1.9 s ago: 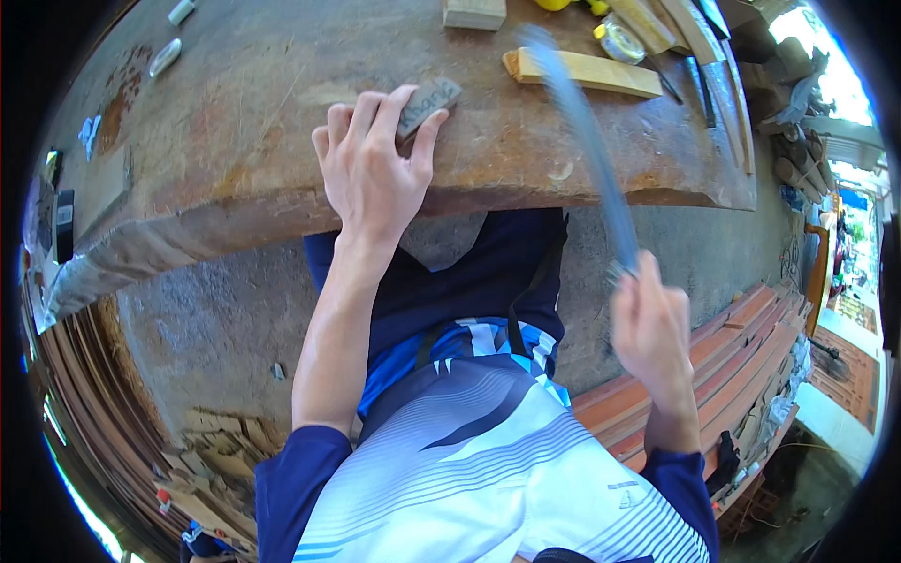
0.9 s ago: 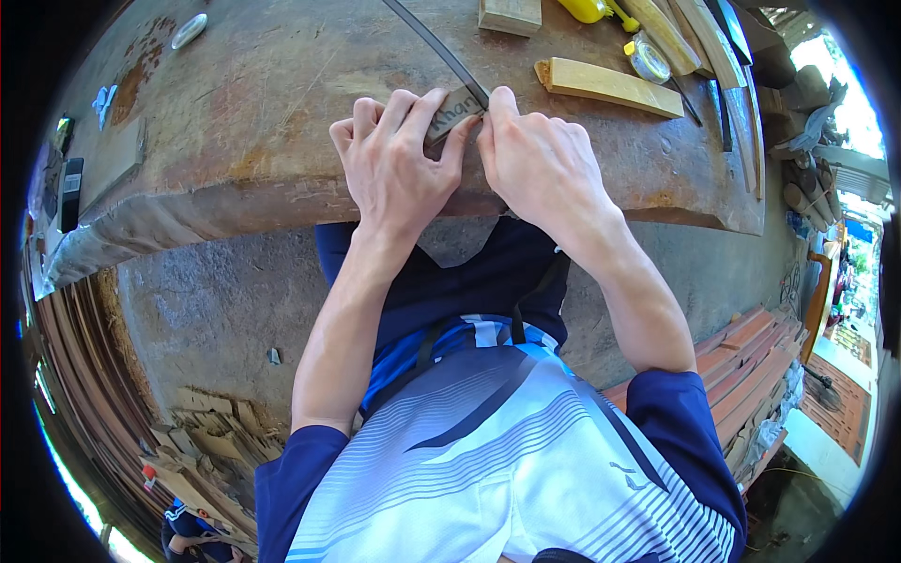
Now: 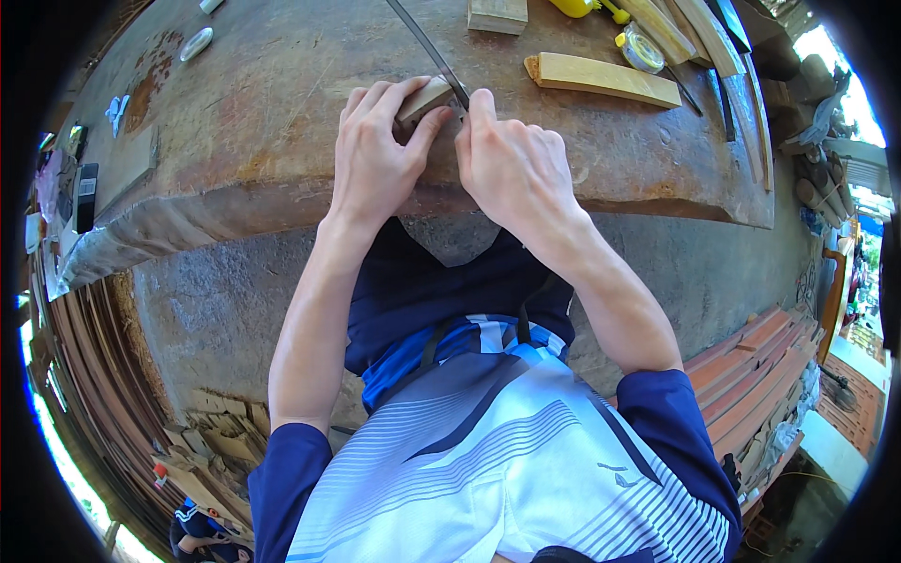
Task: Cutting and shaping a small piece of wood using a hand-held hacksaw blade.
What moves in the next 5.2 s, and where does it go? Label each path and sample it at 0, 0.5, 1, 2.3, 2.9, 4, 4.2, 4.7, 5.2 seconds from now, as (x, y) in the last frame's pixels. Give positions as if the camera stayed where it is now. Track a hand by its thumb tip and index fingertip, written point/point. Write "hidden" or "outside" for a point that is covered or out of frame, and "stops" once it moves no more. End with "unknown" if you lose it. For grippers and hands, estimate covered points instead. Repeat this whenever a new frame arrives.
hacksaw blade with black wrapped handle: (436, 58) (465, 90) (510, 166) (445, 48) (450, 38) (427, 40) (442, 56) (431, 44) (432, 57)
left hand: (444, 111)/(425, 81) (441, 97)/(416, 76) (441, 93)/(410, 75) (442, 95)/(433, 76) (448, 94)/(431, 69) (437, 103)/(417, 77) (436, 98)/(413, 76) (437, 105)/(416, 78) (435, 97)/(408, 77)
right hand: (467, 133)/(486, 125) (505, 184)/(521, 180) (547, 269)/(560, 275) (475, 117)/(490, 117) (477, 117)/(490, 118) (474, 122)/(490, 114) (485, 148)/(501, 142) (473, 119)/(488, 114) (485, 136)/(499, 129)

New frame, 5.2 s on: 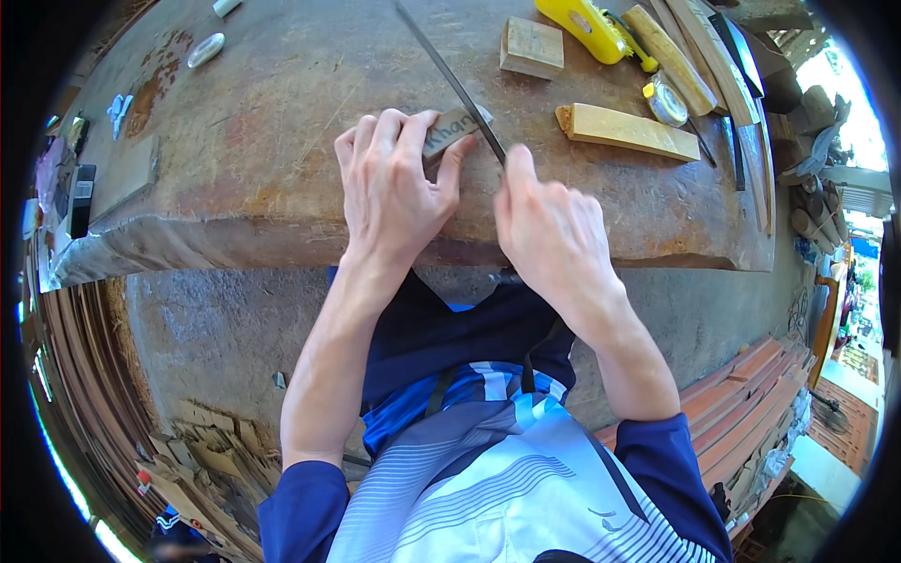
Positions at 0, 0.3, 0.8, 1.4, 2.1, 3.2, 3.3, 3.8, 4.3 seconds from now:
hacksaw blade with black wrapped handle: (463, 96) (554, 178) (441, 72) (484, 118) (451, 70) (490, 139) (527, 208) (478, 69) (447, 69)
small wood block marked "Khanh": (452, 131) (422, 108) (443, 125) (445, 105) (453, 124) (453, 117) (440, 114) (455, 119) (446, 125)
left hand: (463, 141)/(436, 116) (447, 124)/(416, 106) (455, 135)/(436, 103) (454, 115)/(426, 93) (461, 141)/(440, 108) (459, 128)/(432, 104) (448, 123)/(419, 101) (465, 135)/(440, 106) (458, 134)/(430, 109)
right hand: (513, 187)/(526, 181) (578, 294)/(585, 295) (493, 148)/(506, 147) (536, 229)/(548, 221) (522, 152)/(535, 155) (524, 257)/(537, 245) (567, 318)/(578, 310) (519, 156)/(532, 160) (485, 150)/(500, 149)

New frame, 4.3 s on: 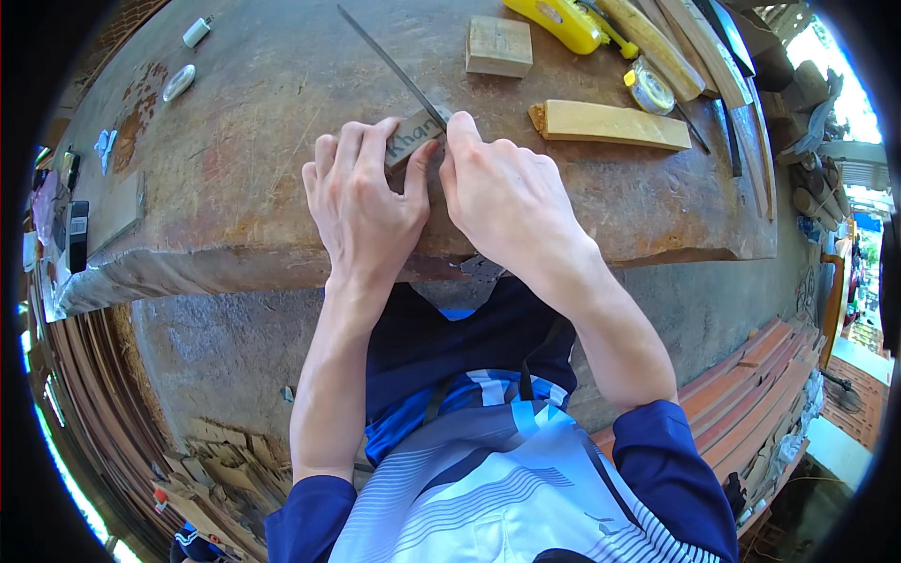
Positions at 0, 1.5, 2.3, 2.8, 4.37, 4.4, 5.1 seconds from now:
hacksaw blade with black wrapped handle: (405, 80) (459, 107) (448, 93) (456, 112) (425, 62) (424, 51) (626, 111)
small wood block marked "Khanh": (411, 138) (451, 157) (457, 160) (427, 115) (415, 116) (413, 102) (298, 124)
left hand: (425, 146)/(393, 124) (446, 172)/(432, 139) (459, 173)/(441, 142) (446, 133)/(421, 112) (447, 116)/(411, 95) (440, 109)/(404, 90) (275, 121)/(296, 127)
right hand: (453, 160)/(469, 156) (480, 188)/(499, 184) (500, 164)/(511, 180) (503, 200)/(517, 218) (493, 148)/(503, 154) (488, 137)/(499, 145) (648, 208)/(638, 219)

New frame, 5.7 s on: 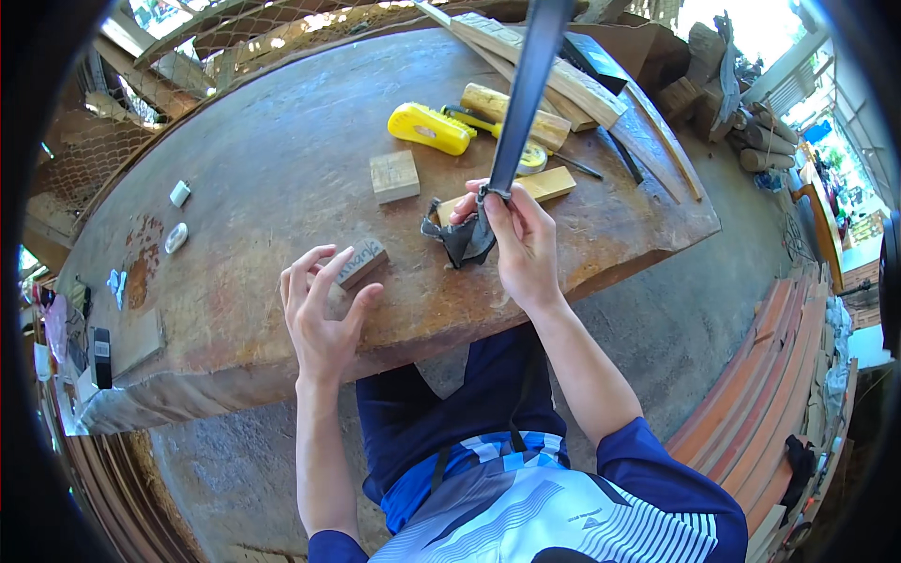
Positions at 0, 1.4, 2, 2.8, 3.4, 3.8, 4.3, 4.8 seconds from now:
hacksaw blade with black wrapped handle: (524, 99) (604, 183) (680, 203) (601, 145) (522, 119) (538, 135) (405, 102) (444, 120)
left hand: (371, 281)/(349, 252) (456, 289)/(459, 319) (454, 321)/(439, 338) (435, 295)/(437, 281) (414, 270)/(430, 294) (441, 272)/(427, 239) (397, 245)/(421, 253) (420, 267)/(418, 257)
right hand: (487, 195)/(467, 188) (565, 242)/(555, 238) (606, 284)/(588, 275) (507, 255)/(506, 227) (458, 251)/(456, 234) (464, 218)/(466, 215) (424, 271)/(440, 199) (438, 246)/(431, 246)

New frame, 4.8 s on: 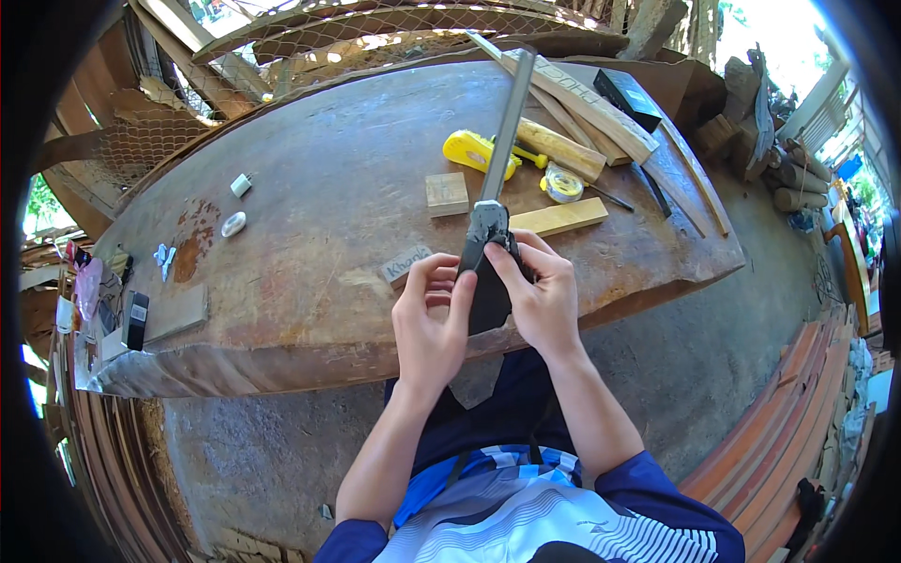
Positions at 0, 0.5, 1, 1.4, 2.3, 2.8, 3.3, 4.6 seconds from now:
hacksaw blade with black wrapped handle: (501, 148) (547, 171) (432, 237) (427, 249) (439, 255) (409, 246) (429, 267) (430, 269)
left hand: (470, 272)/(468, 264) (487, 302)/(507, 303) (420, 275)/(402, 253) (425, 269)/(404, 256) (426, 271)/(405, 258) (424, 284)/(408, 265) stops
right hand: (488, 255)/(481, 255) (509, 237)/(484, 217) (484, 291)/(492, 287) (481, 296)/(491, 298) (482, 303)/(492, 306) (459, 302)/(464, 295) (473, 310)/(481, 307) (458, 302)/(467, 300)

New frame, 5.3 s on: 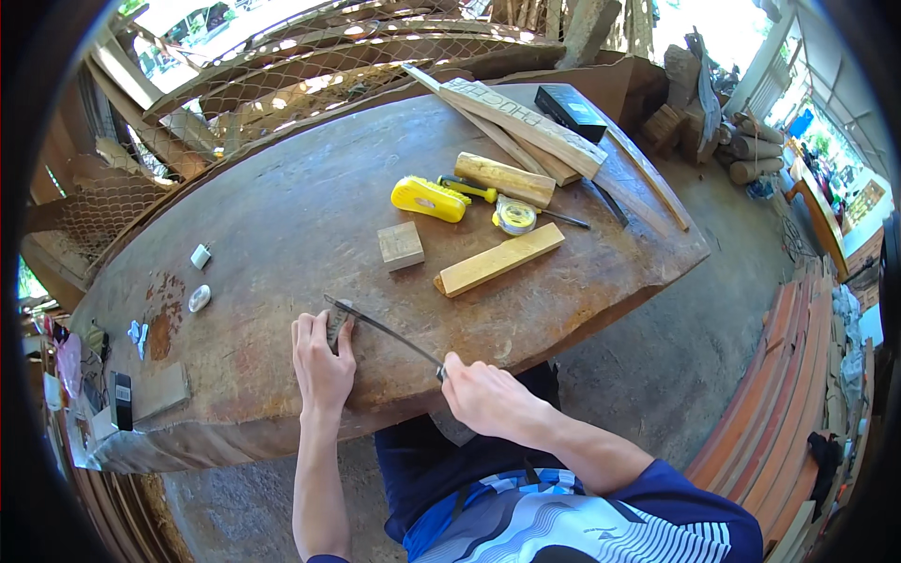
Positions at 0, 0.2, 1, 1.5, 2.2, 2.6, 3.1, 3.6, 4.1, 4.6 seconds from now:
hacksaw blade with black wrapped handle: (391, 334) (389, 318) (373, 309) (380, 319) (373, 326) (387, 331) (386, 317) (379, 309) (388, 310) (381, 295)
small wood block marked "Khanh": (338, 321) (332, 319) (368, 323) (325, 316) (325, 313) (360, 323) (359, 316) (363, 313) (366, 311) (382, 314)
left hand: (342, 323)/(324, 314) (340, 323)/(323, 311) (372, 333)/(355, 318) (328, 323)/(312, 307) (338, 319)/(322, 307) (365, 327)/(349, 313) (368, 321)/(349, 306) (370, 319)/(351, 305) (373, 317)/(354, 305) (384, 323)/(366, 306)
right hand: (445, 374)/(456, 373) (449, 355)/(461, 358) (414, 355)/(427, 353) (435, 358)/(448, 362) (409, 361)/(422, 360) (412, 356)/(425, 355) (432, 357)/(448, 356) (422, 353)/(438, 353) (437, 357)/(450, 353) (423, 345)/(437, 345)

